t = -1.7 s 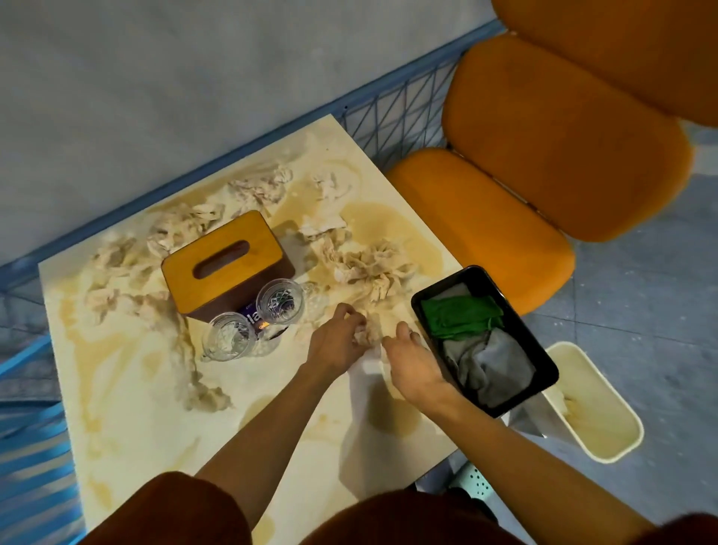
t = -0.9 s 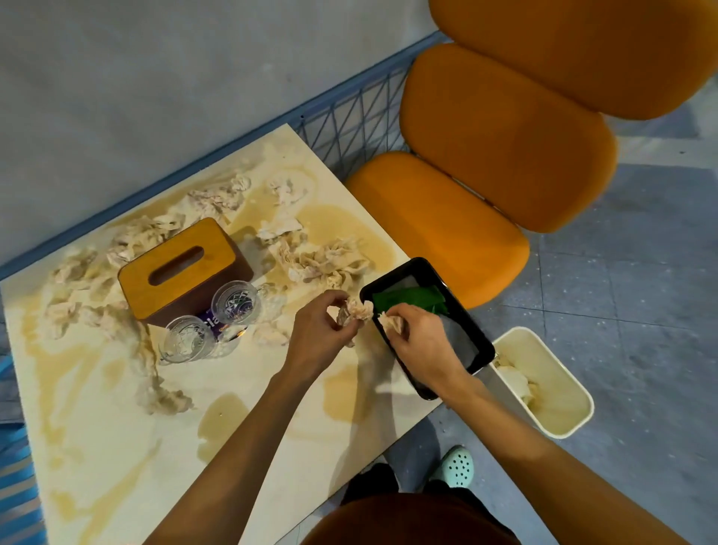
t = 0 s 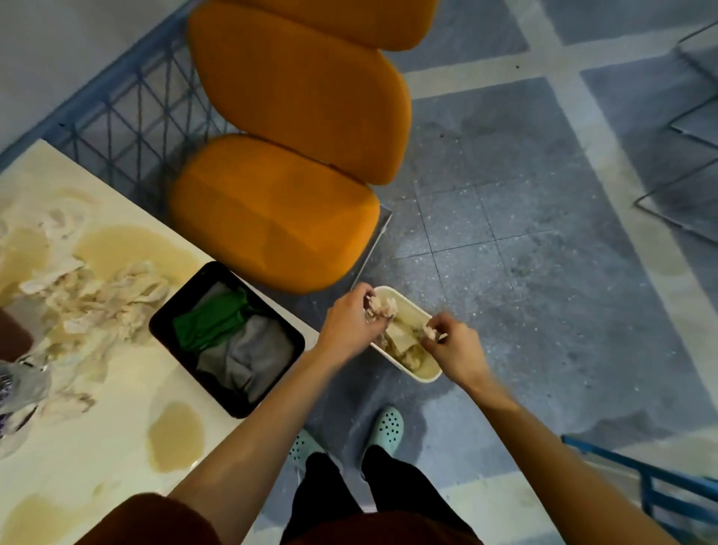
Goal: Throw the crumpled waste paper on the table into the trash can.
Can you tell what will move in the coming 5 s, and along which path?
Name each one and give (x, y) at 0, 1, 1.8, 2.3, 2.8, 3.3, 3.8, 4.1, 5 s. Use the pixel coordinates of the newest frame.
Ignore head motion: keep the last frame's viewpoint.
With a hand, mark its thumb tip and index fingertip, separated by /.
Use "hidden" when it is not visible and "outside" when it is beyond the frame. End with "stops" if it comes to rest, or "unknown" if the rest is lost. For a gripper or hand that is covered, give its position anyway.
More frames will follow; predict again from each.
crumpled tissue wad: (380, 306) (381, 328) hidden hidden hidden hidden hidden hidden hidden
small stained tissue scrap: (67, 405) (67, 405) (67, 405) (67, 405) (79, 416) (66, 418) (73, 405) (55, 412) (201, 351)
stained crumpled tissue: (116, 320) (116, 320) (116, 320) (116, 320) (116, 320) (111, 338) (26, 386) (39, 374) (218, 327)
left hand: (390, 320)/(375, 300) (385, 337)/(387, 320) (174, 356)/(175, 348) (68, 413)/(59, 392) (80, 429)/(83, 410) (72, 425)/(65, 414) (87, 405)/(75, 379) (66, 407)/(75, 377) (210, 347)/(211, 324)
right hand: (421, 337)/(427, 330) (419, 336)/(419, 324) (222, 334)/(223, 342) (95, 370)/(94, 364) (112, 358)/(93, 346) (117, 368)/(112, 372) (47, 384)/(29, 385) (54, 371)/(36, 364) (209, 337)/(213, 320)

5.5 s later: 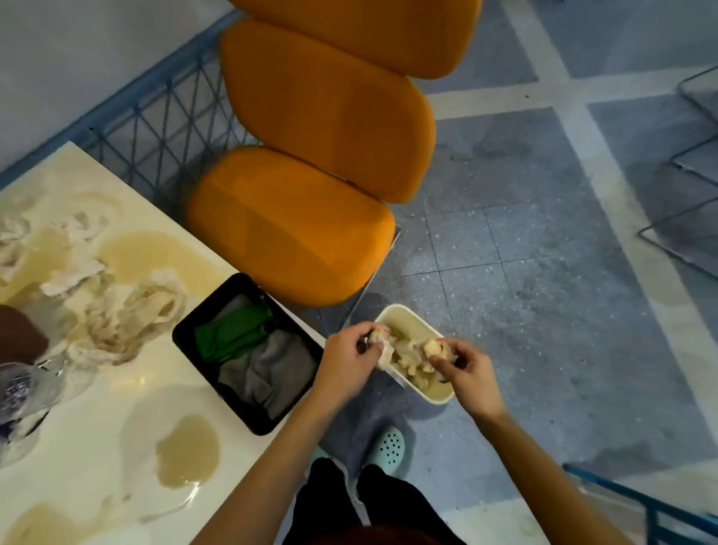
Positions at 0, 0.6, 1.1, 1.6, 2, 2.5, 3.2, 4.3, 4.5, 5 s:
small stained tissue scrap: (381, 346) (410, 344) hidden hidden hidden hidden hidden hidden hidden hidden
large soaked crumpled tissue: (132, 315) (132, 315) (132, 315) (132, 315) (132, 315) (132, 315) (126, 335) (107, 313) (150, 297) (332, 293)
left hand: (379, 344)/(387, 333) (407, 351)/(399, 332) (402, 374)/(408, 356) (367, 350)/(372, 341) (257, 376)/(263, 365) (108, 400)/(107, 377) (129, 371)/(122, 363) (85, 354)/(72, 352) (121, 333)/(107, 334) (295, 313)/(289, 315)
right hand: (429, 361)/(431, 351) (441, 361)/(448, 362) (453, 358)/(447, 348) (393, 351)/(387, 350) (291, 361)/(289, 363) (156, 355)/(155, 357) (147, 321)/(143, 311) (105, 302)/(101, 295) (143, 283)/(143, 277) (349, 294)/(344, 283)

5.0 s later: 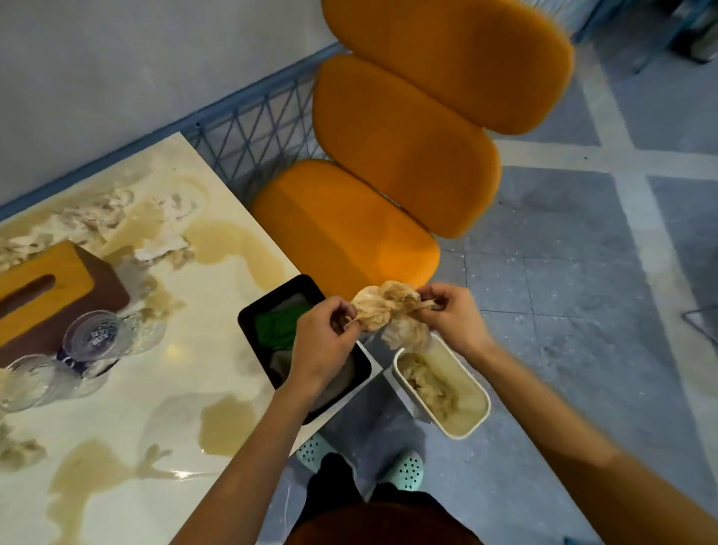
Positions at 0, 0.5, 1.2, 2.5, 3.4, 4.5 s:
large soaked crumpled tissue: (393, 311) (465, 372) (455, 383) hidden hidden hidden
left hand: (359, 322)/(355, 322) (437, 368)/(436, 364) (429, 375)/(429, 366) (433, 388)/(445, 384) (233, 361)/(242, 353) (142, 250)/(142, 236)
right hand: (408, 315)/(407, 305) (485, 379)/(480, 371) (482, 403)/(475, 402) (454, 390)/(451, 391) (270, 345)/(266, 345) (184, 255)/(175, 250)

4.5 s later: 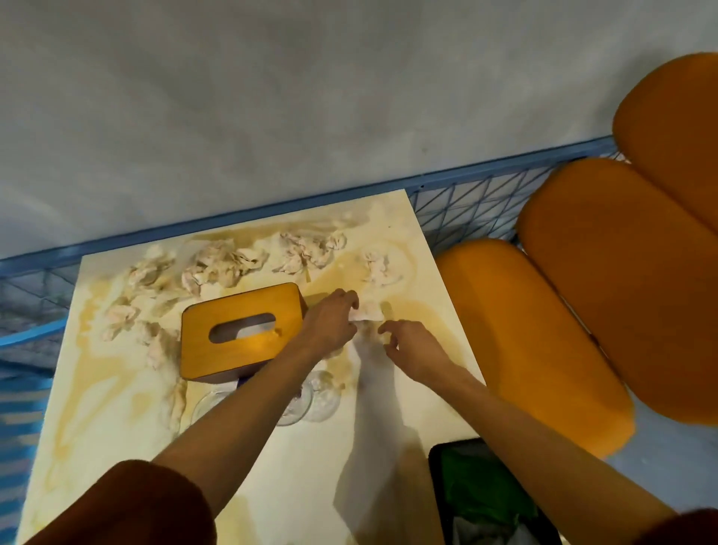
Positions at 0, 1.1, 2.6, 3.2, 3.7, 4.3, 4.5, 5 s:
flat white tissue piece: (367, 314) (371, 318) outside outside outside outside hidden hidden
left hand: (352, 323)/(354, 306) (352, 314)/(356, 311) outside outside outside outside outside (346, 397)/(359, 390)
right hand: (387, 345)/(378, 332) (390, 342)/(381, 342) outside outside outside outside outside (400, 396)/(392, 391)

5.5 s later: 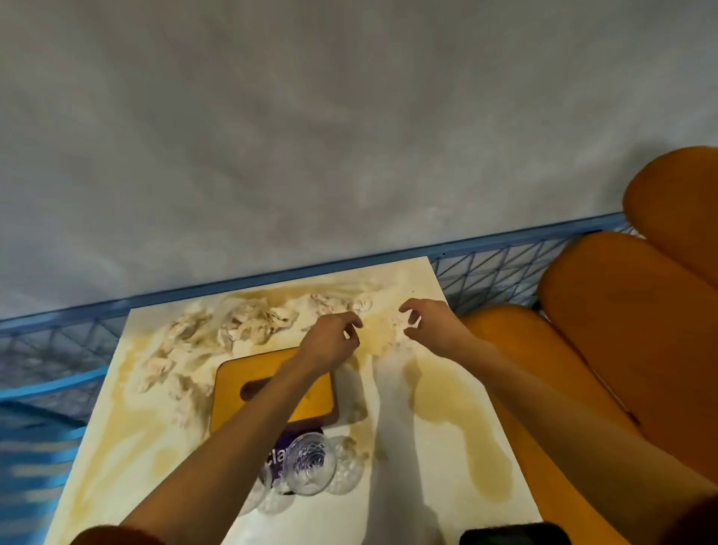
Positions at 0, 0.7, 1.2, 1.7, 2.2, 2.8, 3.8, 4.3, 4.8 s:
small white crumpled tissue: (397, 325) (393, 332) (396, 322) (389, 326) (395, 316) (495, 424) outside outside outside
pinkish crumpled tissue: (346, 302) (363, 305) (344, 313) (344, 316) (351, 293) (449, 416) outside outside outside
left hand: (352, 335)/(361, 327) (361, 312)/(368, 296) (358, 303)/(354, 294) (346, 323)/(347, 314) (358, 302)/(355, 289) (459, 437)/(448, 413) outside outside outside
right hand: (403, 330)/(399, 310) (401, 328)/(390, 317) (391, 317)/(389, 310) (384, 322)/(383, 314) (386, 314)/(387, 306) (483, 439)/(483, 421) outside outside outside

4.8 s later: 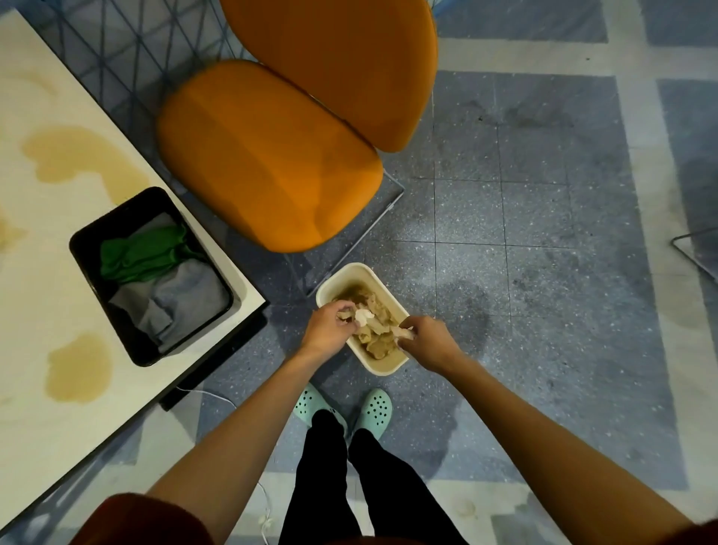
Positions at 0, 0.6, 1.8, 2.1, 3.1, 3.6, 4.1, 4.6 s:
small white crumpled tissue: (403, 333) (380, 322) hidden hidden hidden hidden hidden hidden
left hand: (357, 323)/(354, 306) (347, 331)/(349, 327) outside outside outside outside outside outside
right hand: (400, 340)/(401, 327) (379, 331)/(382, 308) (25, 248)/(22, 246) outside outside outside outside outside

